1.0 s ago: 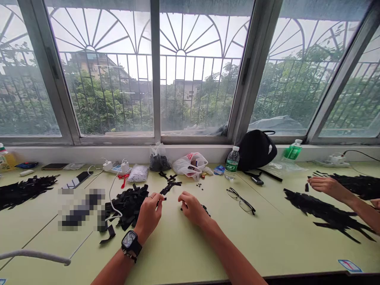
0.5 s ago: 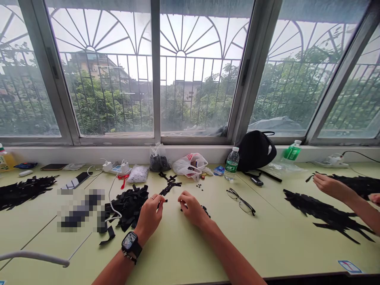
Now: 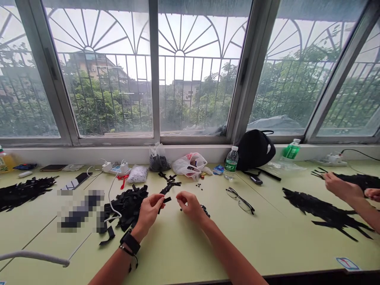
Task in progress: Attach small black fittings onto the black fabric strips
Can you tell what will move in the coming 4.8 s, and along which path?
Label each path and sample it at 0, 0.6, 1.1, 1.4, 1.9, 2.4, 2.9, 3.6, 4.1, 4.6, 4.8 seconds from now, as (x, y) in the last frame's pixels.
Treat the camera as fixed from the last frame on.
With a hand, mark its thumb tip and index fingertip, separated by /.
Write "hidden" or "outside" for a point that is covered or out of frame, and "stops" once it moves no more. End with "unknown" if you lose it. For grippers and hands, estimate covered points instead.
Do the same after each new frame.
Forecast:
black fabric strip: (165, 201) (163, 204) (169, 203) (171, 199) (170, 197) (169, 204) (171, 211) (173, 212) (170, 208) (171, 212) (171, 212)
left hand: (166, 199)/(166, 198) (165, 203)/(163, 195) (166, 207)/(165, 197) (166, 203)/(164, 196) (166, 199)/(164, 197) (168, 203)/(167, 202) (167, 210)/(168, 208) (166, 218)/(178, 216) (171, 218)/(173, 210) (171, 220)/(175, 206) (174, 222)/(175, 205)
right hand: (179, 201)/(176, 201) (177, 213)/(170, 215) (173, 204)/(171, 193) (174, 203)/(172, 201) (173, 200)/(174, 204) (173, 205)/(172, 204) (178, 210)/(173, 206) (186, 200)/(184, 202) (188, 206)/(186, 207) stops

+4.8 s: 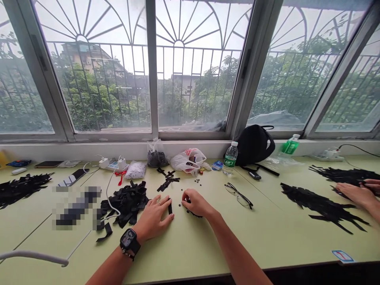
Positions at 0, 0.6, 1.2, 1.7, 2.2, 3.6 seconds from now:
black fabric strip: (170, 207) (171, 211) (169, 211) (171, 211) (173, 210) (170, 195)
left hand: (172, 217)/(174, 201) (169, 215)/(174, 201) (168, 214)/(174, 203) (169, 214)/(175, 203) (169, 215)/(175, 201) (165, 201)/(170, 195)
right hand: (185, 202)/(184, 203) (174, 206)/(172, 205) (174, 213)/(171, 213) (173, 214)/(171, 217) (181, 220)/(177, 221) (170, 213)/(165, 210)

